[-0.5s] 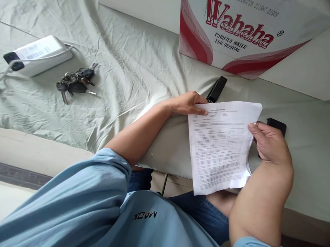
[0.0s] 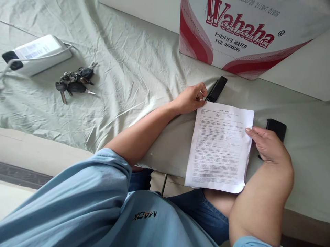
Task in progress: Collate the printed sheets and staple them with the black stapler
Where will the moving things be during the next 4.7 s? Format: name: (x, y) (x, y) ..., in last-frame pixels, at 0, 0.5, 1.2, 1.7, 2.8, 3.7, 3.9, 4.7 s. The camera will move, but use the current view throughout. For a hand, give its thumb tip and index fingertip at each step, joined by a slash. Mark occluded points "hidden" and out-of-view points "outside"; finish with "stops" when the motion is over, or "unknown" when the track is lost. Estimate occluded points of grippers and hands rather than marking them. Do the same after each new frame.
stack of printed sheets: (221, 146) (219, 146) (223, 145) (224, 144) (230, 138) stops
left hand: (202, 104)/(203, 98) (200, 100)/(204, 94) (205, 97)/(217, 93) (204, 98)/(216, 96) unknown

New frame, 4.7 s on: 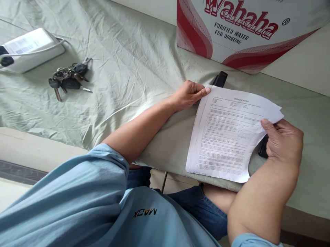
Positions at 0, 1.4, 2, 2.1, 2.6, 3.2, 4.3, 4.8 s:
stack of printed sheets: (229, 132) (230, 131) (229, 131) (229, 131) (226, 131) (226, 120) (259, 90) (258, 104)
left hand: (217, 90)/(194, 98) (217, 89)/(194, 97) (218, 90)/(194, 97) (218, 90)/(194, 98) (219, 91)/(194, 96) (208, 75)/(194, 93) (202, 90)/(201, 86) (203, 98)/(199, 88)
right hand: (260, 119)/(263, 120) (263, 118)/(271, 118) (260, 116)/(271, 118) (260, 116)/(271, 119) (255, 117)/(265, 119) (244, 132)/(248, 121) (266, 133)/(289, 113) (265, 133)/(273, 124)

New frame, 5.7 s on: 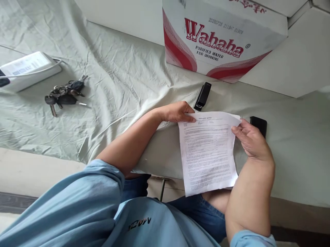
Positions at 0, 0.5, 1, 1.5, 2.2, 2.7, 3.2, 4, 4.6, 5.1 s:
stack of printed sheets: (209, 152) (210, 146) (213, 145) (213, 144) (215, 143) (215, 143) (220, 149) (222, 143) (218, 134) (221, 133)
black stapler: (203, 96) (203, 96) (203, 96) (203, 96) (205, 94) (204, 95) (205, 94) (205, 86) stops
left hand: (195, 123)/(191, 124) (190, 107)/(193, 105) (191, 105)/(195, 96) (191, 103)/(194, 99) (189, 104)/(205, 96) (191, 105)/(205, 103) (190, 108)/(205, 98) (200, 108)/(193, 127) (200, 111)/(199, 114) (193, 103)/(198, 104)
right hand: (231, 126)/(228, 121) (223, 121)/(228, 126) (227, 122)/(231, 125) (231, 123)/(233, 123) (233, 122)/(234, 123) (231, 122)/(234, 123) (239, 129)/(237, 126) (245, 127)/(244, 124) (243, 124)/(251, 118) (255, 120)/(259, 116)

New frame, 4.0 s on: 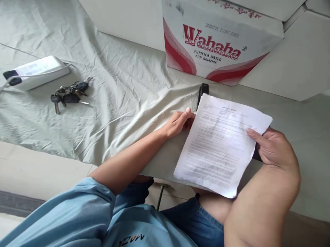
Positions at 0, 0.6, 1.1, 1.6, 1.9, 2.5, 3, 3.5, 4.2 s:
stack of printed sheets: (222, 144) (218, 135) (221, 134) (217, 135) (216, 136) (215, 137) (217, 135) (214, 134) (213, 134)
left hand: (198, 107)/(192, 128) (199, 110)/(199, 115) (193, 103)/(198, 105) (190, 102)/(198, 112) (189, 102)/(198, 112) (191, 104)/(196, 112) stops
right hand: (246, 128)/(245, 126) (244, 125)/(252, 120) (256, 121)/(261, 117) (245, 114)/(249, 114) (244, 115)/(248, 115) (242, 115)/(244, 118) (246, 114)/(254, 117) (243, 112)/(248, 115) (240, 115)/(245, 119)

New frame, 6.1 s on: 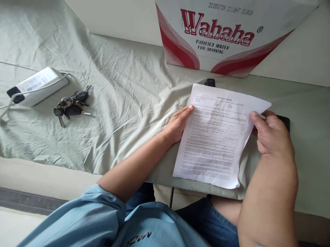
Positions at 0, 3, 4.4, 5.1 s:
stack of printed sheets: (218, 135) (226, 138) (226, 130) (225, 131)
left hand: (196, 104)/(199, 108) (211, 99)/(198, 106) (195, 85)/(206, 102) (198, 88)/(206, 102)

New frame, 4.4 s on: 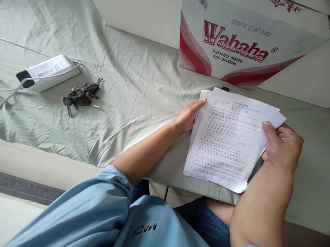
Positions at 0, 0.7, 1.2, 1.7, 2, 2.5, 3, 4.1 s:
stack of printed sheets: (231, 139) (229, 139) (232, 137) (228, 137) (226, 137) (224, 137) (228, 152) (228, 154)
left hand: (207, 93)/(213, 109) (209, 96)/(213, 109) (209, 96)/(212, 110) (210, 95)/(214, 109) (210, 94)/(215, 109) (209, 94)/(212, 109) (219, 106)/(212, 115) (204, 114)/(214, 101)

